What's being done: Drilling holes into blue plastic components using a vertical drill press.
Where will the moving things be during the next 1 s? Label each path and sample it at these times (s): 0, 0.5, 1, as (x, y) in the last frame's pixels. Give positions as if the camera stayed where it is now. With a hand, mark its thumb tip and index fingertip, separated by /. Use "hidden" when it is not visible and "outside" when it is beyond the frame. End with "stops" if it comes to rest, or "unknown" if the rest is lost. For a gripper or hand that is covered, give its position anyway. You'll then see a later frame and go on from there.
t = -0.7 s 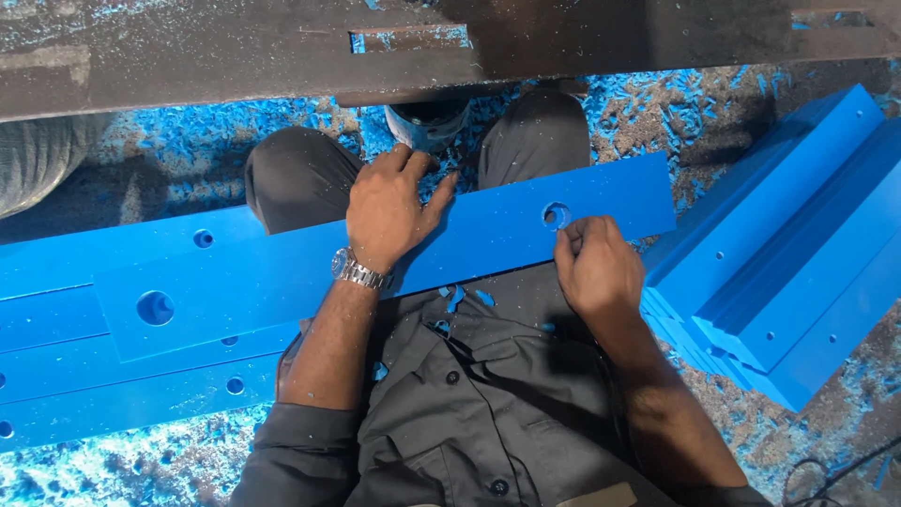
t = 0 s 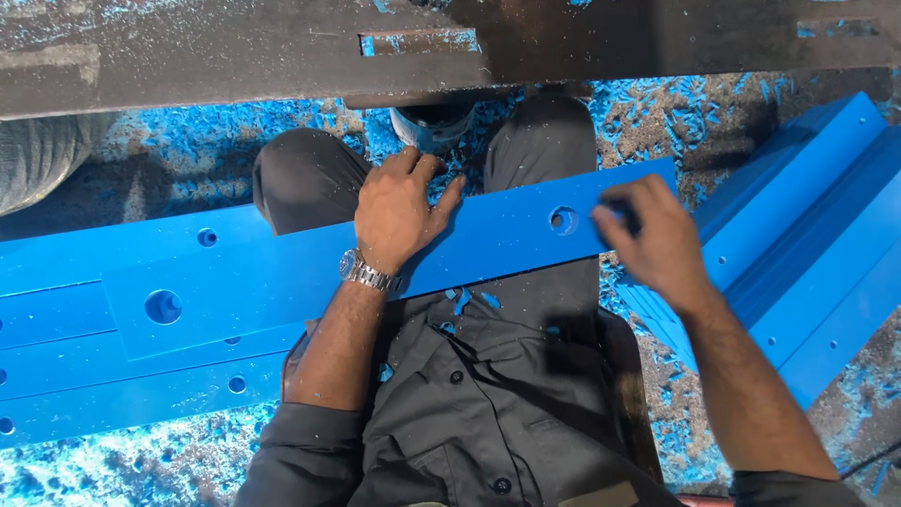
right hand: (603, 213)/(617, 202) (548, 214)/(555, 198) (743, 185)/(763, 172)

